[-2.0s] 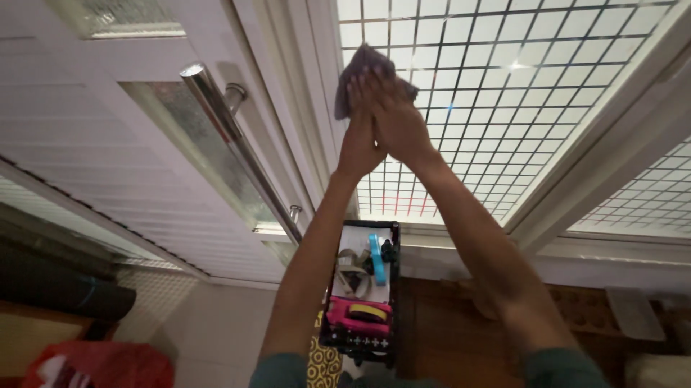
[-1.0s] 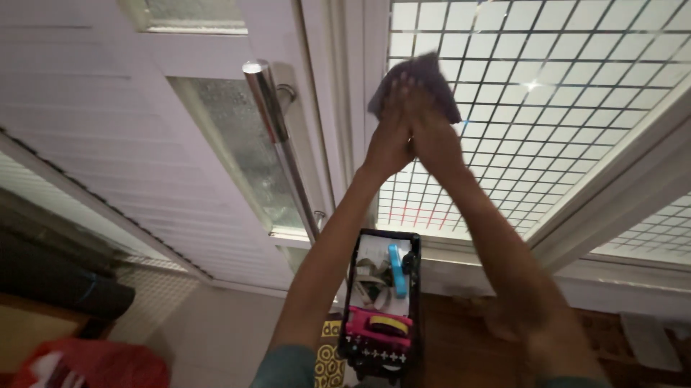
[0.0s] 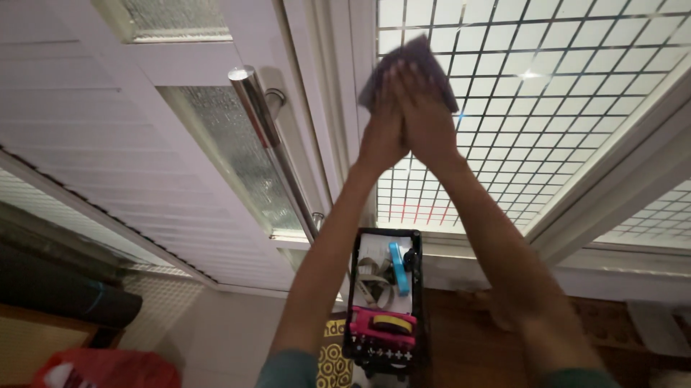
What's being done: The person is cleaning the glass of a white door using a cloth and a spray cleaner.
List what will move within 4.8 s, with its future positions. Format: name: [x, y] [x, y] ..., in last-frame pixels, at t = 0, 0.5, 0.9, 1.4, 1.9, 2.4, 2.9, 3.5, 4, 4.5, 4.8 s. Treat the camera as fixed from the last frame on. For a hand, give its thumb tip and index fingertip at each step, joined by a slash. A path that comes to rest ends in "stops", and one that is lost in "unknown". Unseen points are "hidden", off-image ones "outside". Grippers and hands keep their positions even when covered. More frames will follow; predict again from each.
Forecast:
dark gray cloth: [410, 78] [420, 83] [424, 103] [465, 101] [428, 82] [471, 107] [407, 92] [548, 106] [563, 113] [464, 108] [458, 103]
left hand: [414, 130]/[402, 78] [412, 131]/[416, 83] [423, 156]/[430, 107] [459, 150]/[470, 102] [423, 136]/[421, 90] [470, 156]/[480, 121] [423, 145]/[404, 98] [543, 160]/[565, 108] [554, 167]/[577, 119] [447, 168]/[455, 116] [445, 151]/[437, 106]
right hand: [404, 107]/[394, 70] [410, 119]/[405, 75] [421, 135]/[415, 99] [460, 137]/[478, 100] [419, 122]/[417, 80] [466, 145]/[479, 102] [409, 129]/[400, 91] [540, 146]/[562, 103] [544, 151]/[567, 109] [459, 145]/[462, 107] [462, 131]/[462, 97]

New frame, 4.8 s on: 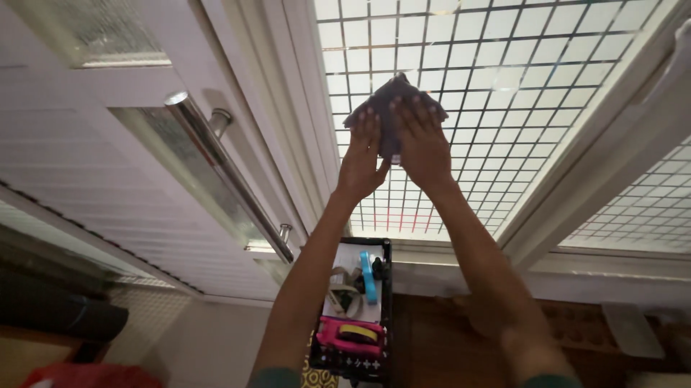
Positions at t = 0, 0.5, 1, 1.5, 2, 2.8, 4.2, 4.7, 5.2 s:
dark gray cloth: [393, 110] [459, 129] [465, 143] [500, 116] [443, 111] [412, 94] [423, 97] [462, 104] [561, 84]
left hand: [388, 156]/[375, 113] [449, 160]/[453, 125] [457, 170]/[459, 135] [497, 148]/[497, 104] [443, 147]/[435, 106] [413, 139]/[406, 90] [415, 147]/[412, 98] [448, 151]/[449, 101] [531, 133]/[558, 74]
right hand: [399, 137]/[394, 104] [459, 155]/[468, 127] [461, 173]/[469, 140] [487, 151]/[514, 116] [440, 148]/[447, 112] [417, 125]/[416, 97] [424, 140]/[423, 97] [466, 140]/[467, 102] [537, 128]/[573, 80]

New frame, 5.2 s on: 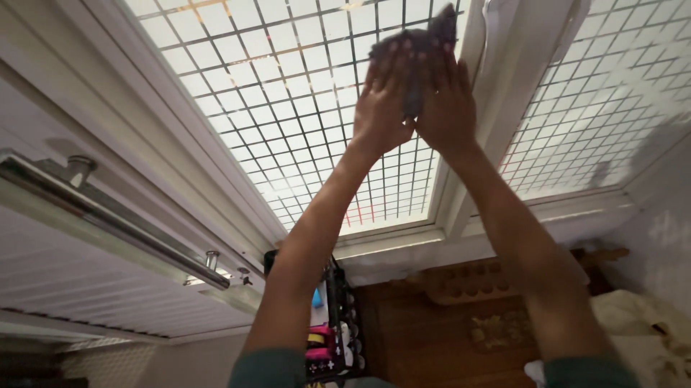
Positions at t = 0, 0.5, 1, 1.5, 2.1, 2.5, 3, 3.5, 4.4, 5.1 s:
dark gray cloth: [416, 58] [429, 89] [414, 66] [413, 95] [402, 82] [435, 64] [382, 84] [422, 67] [384, 68] [349, 92]
left hand: [407, 108]/[408, 49] [417, 136]/[423, 85] [419, 102]/[412, 60] [402, 135]/[400, 93] [403, 126]/[380, 80] [434, 114]/[434, 58] [392, 134]/[373, 86] [426, 114]/[421, 61] [386, 118]/[372, 70] [340, 135]/[334, 94]
right hand: [409, 103]/[423, 53] [423, 125]/[433, 86] [415, 105]/[423, 65] [426, 139]/[423, 93] [417, 116]/[414, 75] [438, 109]/[443, 58] [395, 132]/[382, 89] [427, 112]/[429, 67] [395, 101]/[396, 60] [353, 123]/[346, 85]

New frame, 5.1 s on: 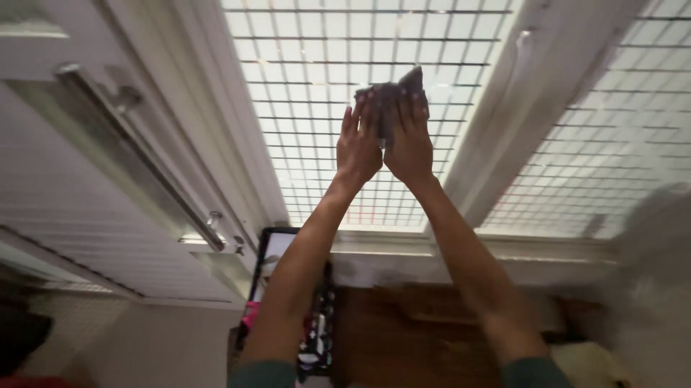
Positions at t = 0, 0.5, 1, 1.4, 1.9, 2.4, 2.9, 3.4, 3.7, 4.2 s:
dark gray cloth: [391, 103] [314, 130] [341, 101] [283, 117] [309, 97] [256, 96] [271, 107] [331, 108] [300, 118] [403, 120]
left hand: [372, 142]/[376, 102] [316, 160]/[304, 124] [329, 139]/[326, 96] [290, 155]/[274, 116] [304, 144]/[299, 100] [272, 138]/[246, 97] [292, 143]/[260, 101] [334, 154]/[325, 108] [313, 165]/[296, 124] [396, 150]/[399, 118]
right hand: [389, 133]/[391, 97] [329, 160]/[314, 130] [347, 132]/[345, 99] [292, 146]/[284, 115] [311, 130]/[307, 92] [264, 131]/[252, 97] [281, 136]/[271, 103] [322, 152]/[331, 112] [307, 151]/[296, 120] [401, 157]/[407, 121]

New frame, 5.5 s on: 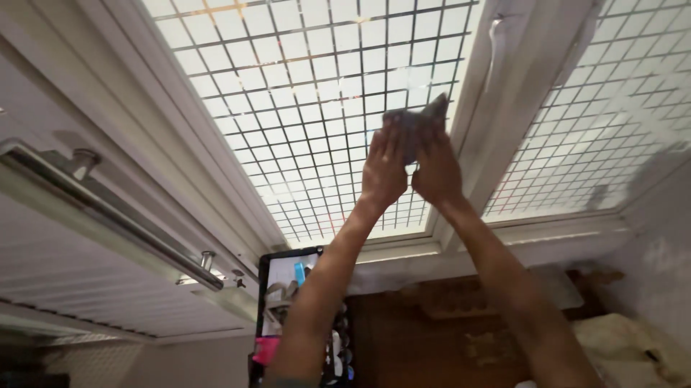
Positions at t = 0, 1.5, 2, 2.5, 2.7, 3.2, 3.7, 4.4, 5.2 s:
dark gray cloth: [412, 127] [402, 108] [421, 140] [379, 106] [374, 134] [403, 144] [328, 138] [371, 145] [338, 157]
left hand: [402, 163]/[404, 127] [403, 143]/[397, 112] [414, 173]/[412, 144] [379, 146]/[373, 111] [375, 171]/[364, 136] [395, 175]/[395, 143] [336, 173]/[320, 137] [366, 174]/[365, 144] [341, 193]/[329, 154]
right hand: [421, 163]/[414, 126] [407, 142]/[403, 112] [426, 169]/[423, 143] [378, 140]/[378, 108] [376, 169]/[372, 139] [402, 172]/[404, 142] [332, 169]/[324, 140] [368, 178]/[370, 146] [340, 193]/[342, 154]

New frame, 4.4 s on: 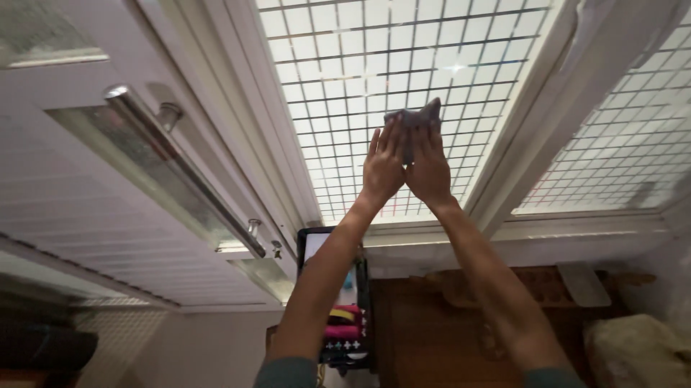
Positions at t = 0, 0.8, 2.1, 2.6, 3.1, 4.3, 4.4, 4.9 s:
dark gray cloth: [411, 125] [378, 136] [330, 117] [313, 135] [310, 146] [366, 142] [356, 149] [294, 270]
left hand: [403, 155]/[405, 124] [378, 172]/[369, 133] [333, 144]/[321, 111] [326, 169]/[305, 133] [324, 184]/[305, 148] [373, 180]/[353, 144] [367, 183]/[341, 151] [276, 278]/[294, 254]
right hand: [407, 158]/[411, 126] [377, 172]/[382, 134] [328, 145]/[326, 114] [316, 167]/[308, 136] [316, 182]/[304, 148] [374, 179]/[373, 149] [370, 188]/[370, 161] [344, 279]/[339, 268]

